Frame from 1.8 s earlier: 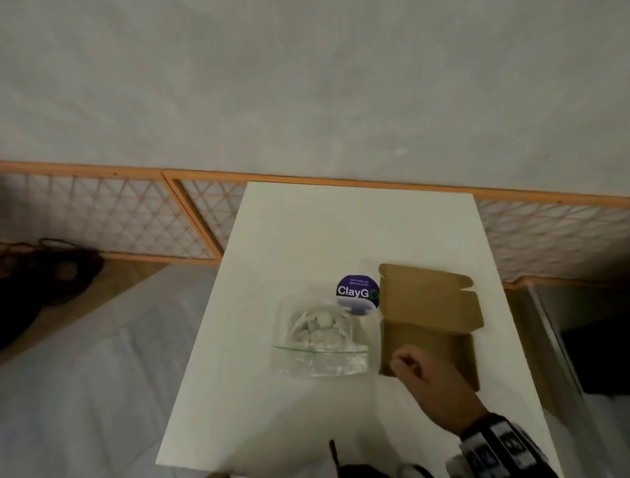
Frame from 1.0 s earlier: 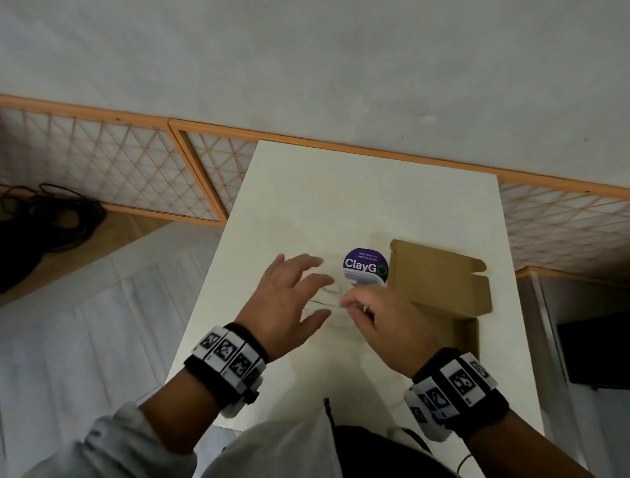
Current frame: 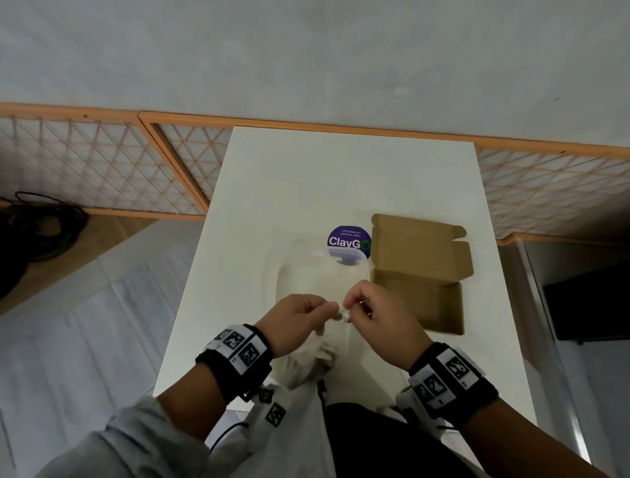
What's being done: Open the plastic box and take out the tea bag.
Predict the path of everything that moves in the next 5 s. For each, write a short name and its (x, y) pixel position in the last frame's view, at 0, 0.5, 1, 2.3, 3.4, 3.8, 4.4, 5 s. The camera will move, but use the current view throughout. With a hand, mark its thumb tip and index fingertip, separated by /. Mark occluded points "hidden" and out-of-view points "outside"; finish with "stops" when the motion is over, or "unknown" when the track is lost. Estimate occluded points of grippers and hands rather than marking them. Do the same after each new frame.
clear zip bag of tea bags: (310, 353) (329, 344) (348, 323) (331, 321) (311, 310) (319, 310) (329, 293) (324, 322)
left hand: (336, 301)/(337, 325) (356, 297)/(352, 307) (354, 276)/(355, 287) (285, 291)/(290, 292) (279, 269)/(287, 289) (283, 269)/(287, 294) (291, 265)/(297, 271) (297, 312)/(288, 309)
right hand: (353, 307)/(347, 308) (362, 290)/(361, 309) (378, 294)/(379, 303) (373, 280)/(384, 295) (340, 290)/(335, 293) (357, 281)/(341, 283) (343, 290)/(356, 271) (353, 301)/(355, 312)

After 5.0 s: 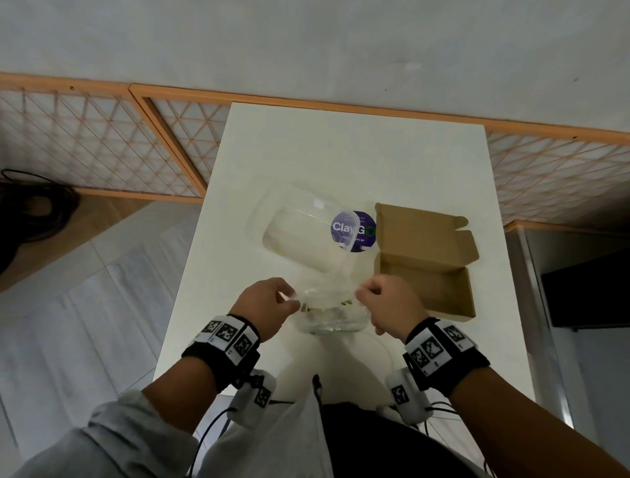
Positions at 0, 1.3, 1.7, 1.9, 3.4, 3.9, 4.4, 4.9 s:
clear zip bag of tea bags: (330, 310) (339, 284) (337, 284) (330, 284) (334, 301) (327, 311) stops
left hand: (301, 300)/(292, 296) (291, 257)/(309, 265) (297, 266)/(303, 265) (296, 252)/(312, 265) (303, 282)/(301, 294) (300, 297)/(297, 304) (305, 306)/(321, 292) (307, 314)/(319, 284)
right hand: (360, 290)/(361, 301) (376, 292)/(371, 274) (367, 285)/(373, 263) (363, 273)/(372, 275) (353, 273)/(348, 285) (353, 305)/(360, 305) (348, 309)/(341, 298) (349, 323)/(344, 288)

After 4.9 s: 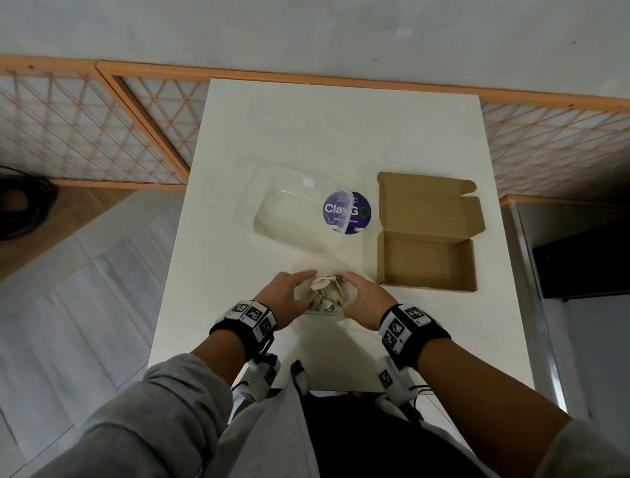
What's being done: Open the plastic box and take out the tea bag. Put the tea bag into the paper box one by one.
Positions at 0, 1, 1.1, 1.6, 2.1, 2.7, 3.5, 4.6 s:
white tea bag with string: hidden hidden hidden (352, 255) (341, 281) (273, 289) (255, 263) (353, 250)
left hand: (302, 300)/(313, 269) (299, 281)/(299, 269) (300, 279)/(298, 267) (352, 260)/(358, 236) (343, 276)/(340, 288) (288, 288)/(289, 250) (266, 270)/(263, 268) (364, 260)/(352, 227)
right hand: (345, 307)/(339, 272) (349, 270)/(349, 279) (358, 264)/(358, 271) (365, 248)/(361, 257) (361, 245)/(352, 246) (336, 269)/(332, 270) (328, 271)/(331, 273) (374, 252)/(375, 261)

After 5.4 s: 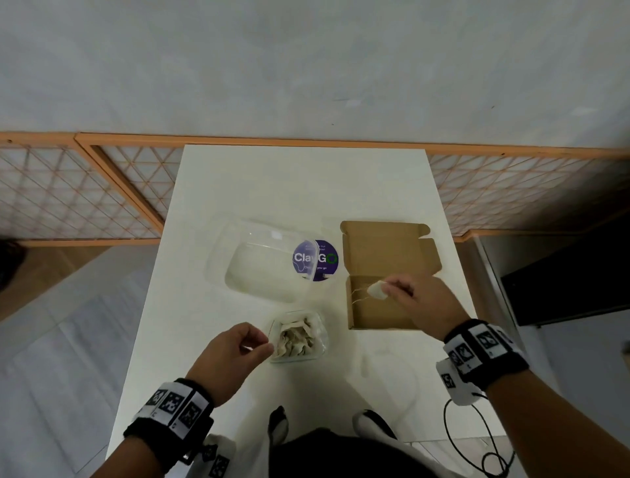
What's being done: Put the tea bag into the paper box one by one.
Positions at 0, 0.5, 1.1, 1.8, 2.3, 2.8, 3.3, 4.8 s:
white tea bag with string: (377, 290) (372, 302) (376, 302) (357, 285) (357, 279) stops
left hand: (272, 345)/(265, 347) (264, 351)/(257, 352) (267, 352)/(262, 348) (261, 357)/(256, 357) (262, 357)/(256, 357) (268, 347)/(255, 351) (276, 342)/(269, 340) (267, 295)/(265, 304)
right hand: (384, 286)/(380, 290) (369, 294)/(379, 302) (375, 292)/(381, 300) (358, 279)/(365, 286) (360, 269)/(367, 270) (334, 291)/(342, 292) (291, 316)/(295, 316) (313, 313)/(309, 315)

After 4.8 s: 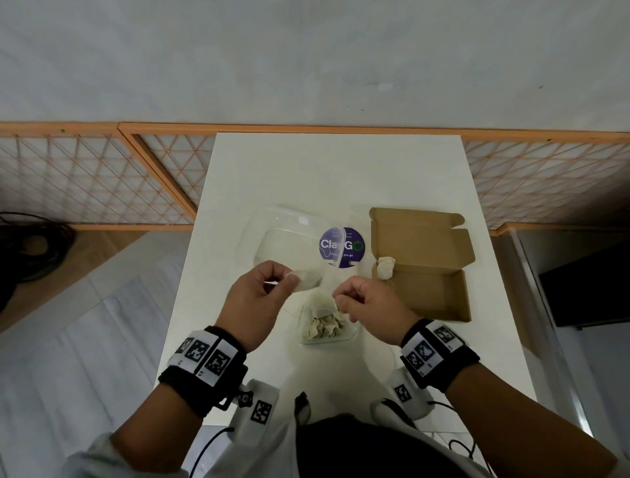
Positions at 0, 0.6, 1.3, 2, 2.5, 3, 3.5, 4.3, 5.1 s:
white tea bag with string: (306, 279) (282, 323) (300, 324) (367, 287) (400, 306) (398, 311) (418, 286) (389, 279) (383, 267)
left hand: (295, 276)/(294, 284) (273, 317)/(272, 311) (292, 318)/(290, 325) (370, 301)/(365, 301) (400, 322)/(394, 326) (395, 304)/(385, 312) (352, 268)/(343, 273) (339, 251)/(346, 235) (374, 238)/(381, 237)
right hand: (339, 297)/(336, 299) (331, 306)/(337, 309) (350, 301)/(354, 315) (394, 249)/(378, 268) (427, 235)/(417, 256) (394, 273)/(386, 277) (430, 282)/(435, 293) (405, 287)/(412, 296) (404, 262)/(400, 270)

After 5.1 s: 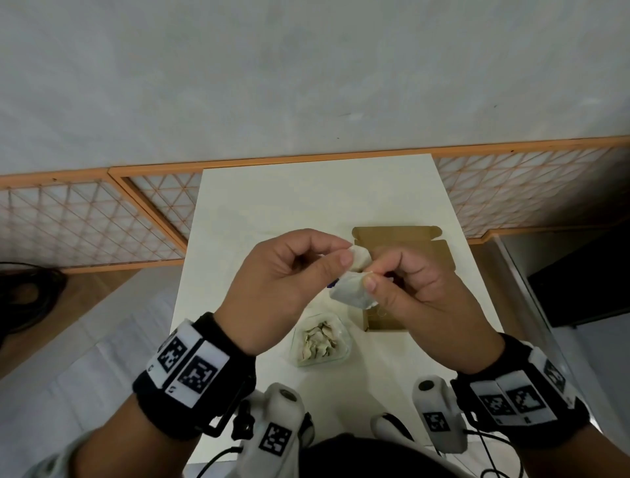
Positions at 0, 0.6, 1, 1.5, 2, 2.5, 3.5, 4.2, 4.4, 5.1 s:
white tea bag with string: (352, 282) (338, 288) (342, 285) (386, 274) (387, 309) (374, 291) (369, 286) stops
white tea bag with string: hidden hidden hidden hidden hidden hidden hidden (331, 323) (335, 317) (329, 302)
left hand: (341, 256)/(348, 254) (339, 269)/(345, 275) (345, 280)/(348, 274) (356, 277)/(352, 276) (307, 336)/(305, 340) (298, 337)/(295, 339) (298, 345)/(295, 332) (309, 349)/(298, 321) (323, 332)/(309, 298) (322, 298)/(331, 300)
right hand: (370, 276)/(368, 283) (351, 280)/(353, 289) (354, 274)/(352, 283) (399, 271)/(393, 274) (390, 308)/(391, 310) (376, 287)/(376, 290) (321, 349)/(312, 324) (334, 309)/(340, 322) (342, 307)/(353, 321) (337, 294)/(325, 312)

